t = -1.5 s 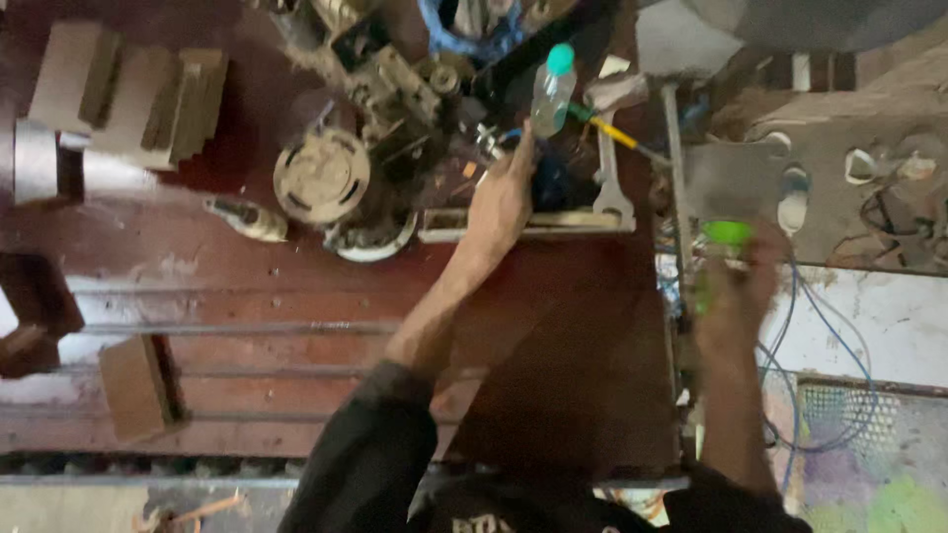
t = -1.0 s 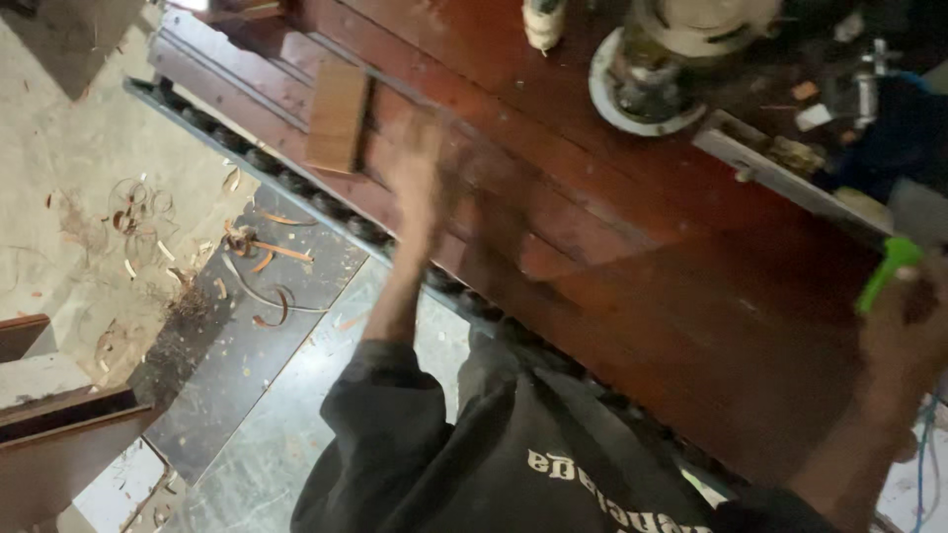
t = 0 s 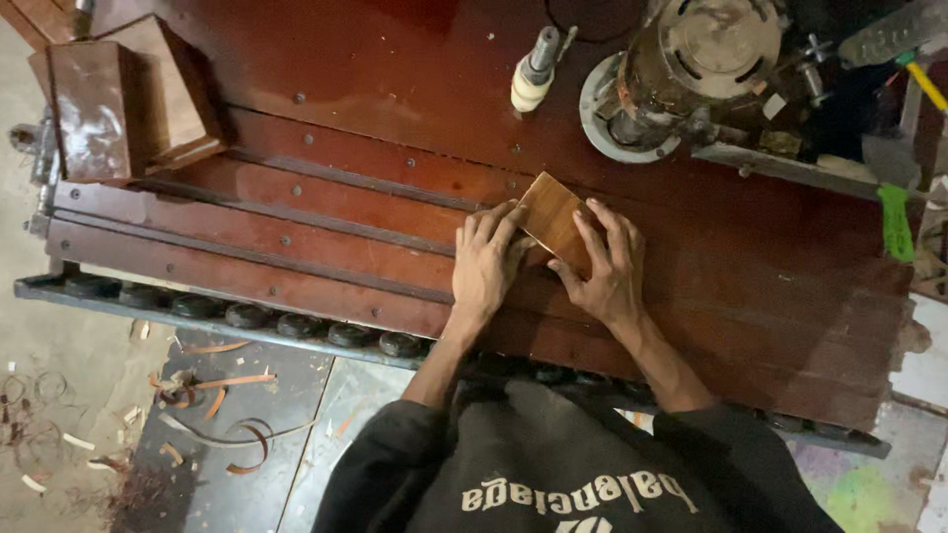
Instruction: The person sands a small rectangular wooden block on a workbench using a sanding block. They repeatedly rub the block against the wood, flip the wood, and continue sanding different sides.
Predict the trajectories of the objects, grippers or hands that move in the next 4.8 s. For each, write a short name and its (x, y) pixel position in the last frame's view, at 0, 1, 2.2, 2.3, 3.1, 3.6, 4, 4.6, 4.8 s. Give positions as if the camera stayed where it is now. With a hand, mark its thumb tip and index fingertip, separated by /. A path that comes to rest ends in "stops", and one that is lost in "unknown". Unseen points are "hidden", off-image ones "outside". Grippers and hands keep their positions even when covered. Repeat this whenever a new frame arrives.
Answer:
small rectangular wooden block: (560, 219) (632, 207) (511, 120) (501, 109) (472, 140) (455, 113) (474, 116) (652, 252) (626, 271)
left hand: (529, 241)/(520, 204) (553, 222)/(554, 204) (485, 80)/(487, 57) (467, 85)/(470, 68) (451, 173)/(437, 125) (438, 147)/(389, 122) (447, 121)/(445, 36) (443, 255)/(471, 197) (475, 232)/(552, 197)
right hand: (549, 261)/(578, 210) (569, 240)/(591, 191) (485, 146)/(482, 117) (473, 141)/(465, 115) (498, 221)/(467, 207) (511, 186)/(478, 176) (641, 330)/(635, 295) (609, 247)/(596, 222) (598, 273)/(582, 245)

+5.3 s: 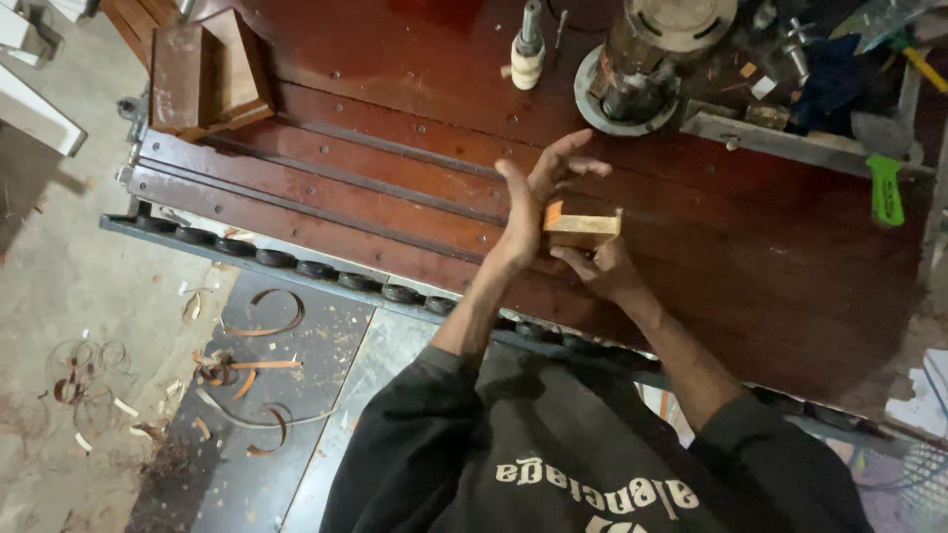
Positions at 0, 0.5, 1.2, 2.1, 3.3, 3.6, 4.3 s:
small rectangular wooden block: (582, 227) (572, 231) (577, 233) (560, 244) (556, 245) (544, 259) (520, 268)
left hand: (497, 160)/(584, 128) (569, 184)/(570, 119) (569, 247)/(578, 222) (578, 259)/(560, 230) (390, 188)/(385, 119) (627, 216)/(596, 119) (662, 272)/(655, 179)
right hand: (553, 250)/(553, 233) (540, 249)/(549, 228) (616, 239)/(596, 220) (591, 240)/(603, 241) (571, 253)/(583, 241) (557, 263)/(575, 243) (554, 278)/(571, 256)

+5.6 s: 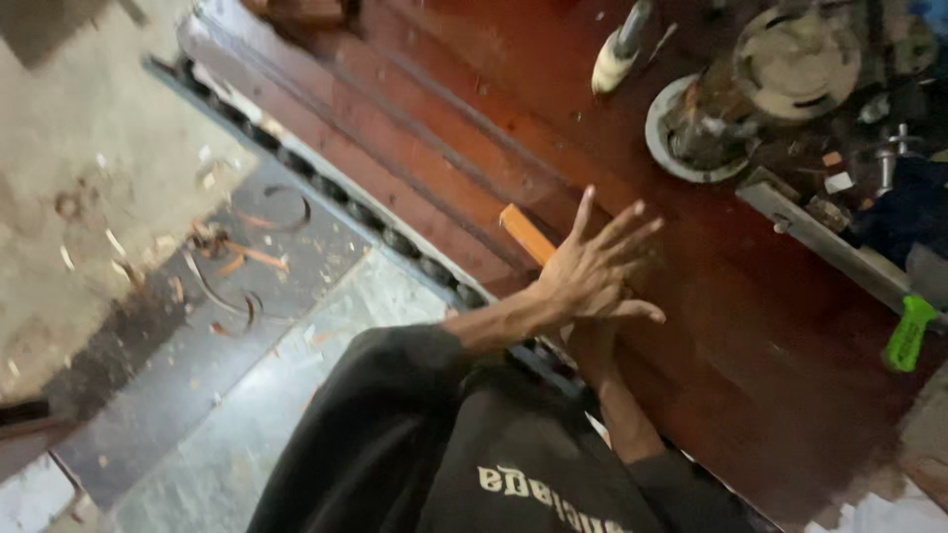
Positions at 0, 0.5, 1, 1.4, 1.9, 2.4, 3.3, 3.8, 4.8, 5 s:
small rectangular wooden block: (539, 249) (568, 278) (605, 314) (618, 320) (591, 305) (564, 289) (542, 265) (552, 462) (564, 383) (557, 310)
left hand: (646, 317)/(652, 252) (611, 204)/(612, 131) (655, 276)/(669, 228) (759, 332)/(800, 212) (666, 298)/(659, 243) (596, 256)/(599, 194) (677, 318)/(667, 263) (548, 469)/(579, 428) (533, 313)/(523, 341) (560, 244)/(557, 230)
right hand: (545, 312)/(580, 273) (575, 298)/(585, 291) (570, 308)/(600, 290) (572, 304)/(600, 288) (575, 292)/(598, 277) (573, 311)/(587, 297) (562, 303)/(584, 288) (552, 475)/(556, 423) (589, 401)/(599, 374) (568, 328)/(592, 319)

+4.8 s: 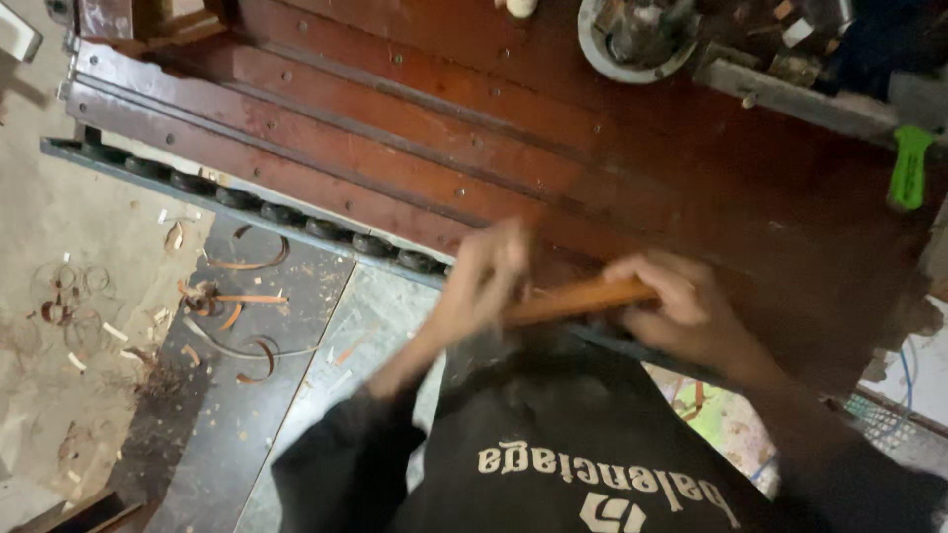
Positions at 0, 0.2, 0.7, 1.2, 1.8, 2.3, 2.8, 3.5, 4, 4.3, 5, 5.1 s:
small rectangular wooden block: (578, 303) (546, 233) (526, 239) (490, 204) (509, 220) (528, 235) (498, 234) (543, 238) (515, 234) (614, 241) (608, 283) (598, 322)
left hand: (523, 247)/(522, 277) (526, 164)/(518, 150) (683, 285)/(711, 183) (663, 196)/(682, 116) (700, 239)/(710, 99) (551, 190)/(534, 130) (653, 225)/(650, 145) (541, 156)/(531, 140) (672, 265)/(661, 186) (661, 200)/(660, 114) (566, 285)/(597, 230) (548, 341)/(571, 288)
right hand: (609, 313)/(610, 282) (563, 247)/(584, 229) (566, 272)/(568, 233) (574, 232)/(587, 200) (546, 234)/(562, 206) (560, 237)/(556, 229) (541, 268)/(555, 225) (556, 256)/(576, 238) (538, 268)/(570, 215) (580, 259)/(590, 209) (644, 281)/(632, 255) (641, 305)/(623, 283)

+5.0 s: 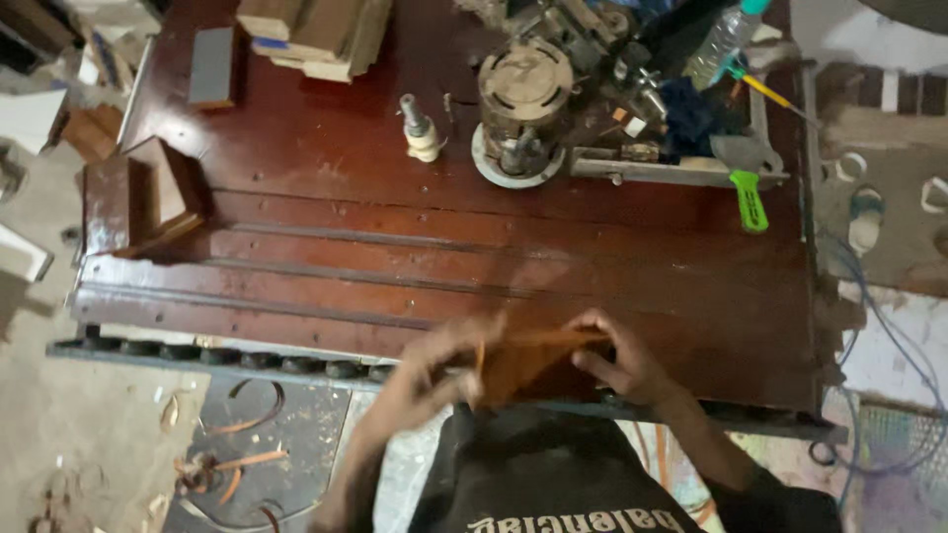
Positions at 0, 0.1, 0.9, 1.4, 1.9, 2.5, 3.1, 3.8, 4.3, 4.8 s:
small rectangular wooden block: (536, 364) (543, 401) (463, 301) (497, 308) (466, 318) (452, 308) (409, 296) (341, 296) (241, 197) (137, 187)
glossy brown wooden block: (108, 204) (108, 204) (108, 204) (108, 204) (108, 204) (108, 204) (108, 204) (134, 211) (144, 214) (88, 216)
left hand: (484, 373)/(497, 322) (491, 429)/(497, 375) (601, 292)/(586, 224) (523, 250)/(509, 220) (610, 313)/(565, 262) (592, 320)/(577, 244) (377, 325)/(366, 295) (344, 321)/(353, 292) (196, 214)/(154, 224) (237, 136)/(207, 127)
right hand: (575, 355)/(566, 335) (581, 377)/(566, 363) (510, 310)/(504, 274) (511, 328)/(515, 292) (490, 337)/(493, 306) (529, 334)/(532, 298) (496, 289)/(499, 270) (402, 328)/(408, 291) (294, 185)/(303, 160) (307, 210)/(319, 213)

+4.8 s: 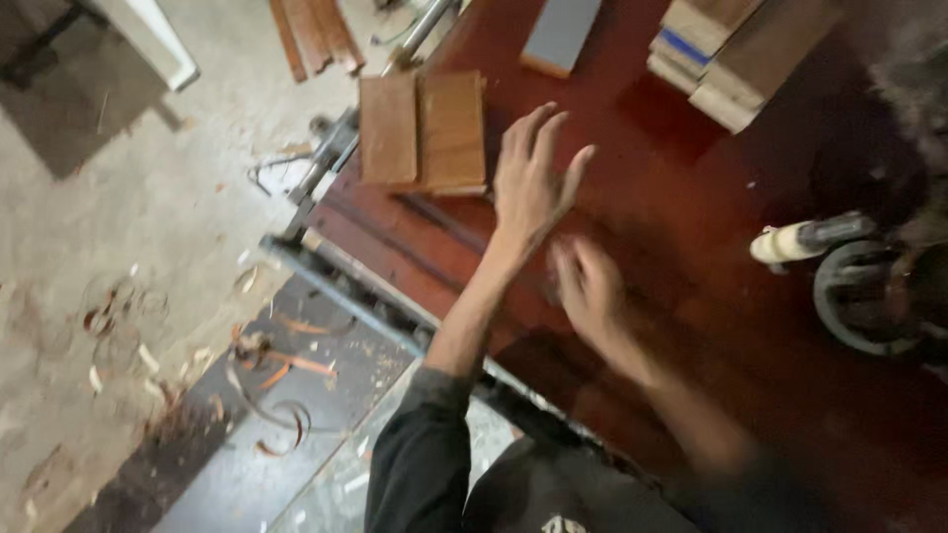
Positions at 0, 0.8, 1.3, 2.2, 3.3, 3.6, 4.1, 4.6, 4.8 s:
small rectangular wooden block: (711, 15) (826, 15) (732, 439) (727, 423) (780, 496) (760, 462) (694, 334) (656, 336) (663, 305)
left hand: (566, 150)/(543, 118) (769, 122)/(735, 17) outside outside/(700, 531) (761, 357)/(760, 328) (730, 333)/(734, 323) (685, 288)/(700, 274) (629, 350)/(640, 292) (650, 340)/(615, 269)
right hand: (560, 256)/(564, 261) (665, 419)/(642, 394) (798, 449)/(705, 375) (724, 457)/(744, 413) (724, 481)/(766, 461) (703, 449)/(745, 431) (638, 329)/(658, 313) (657, 380)/(642, 360) (697, 403)/(672, 381)

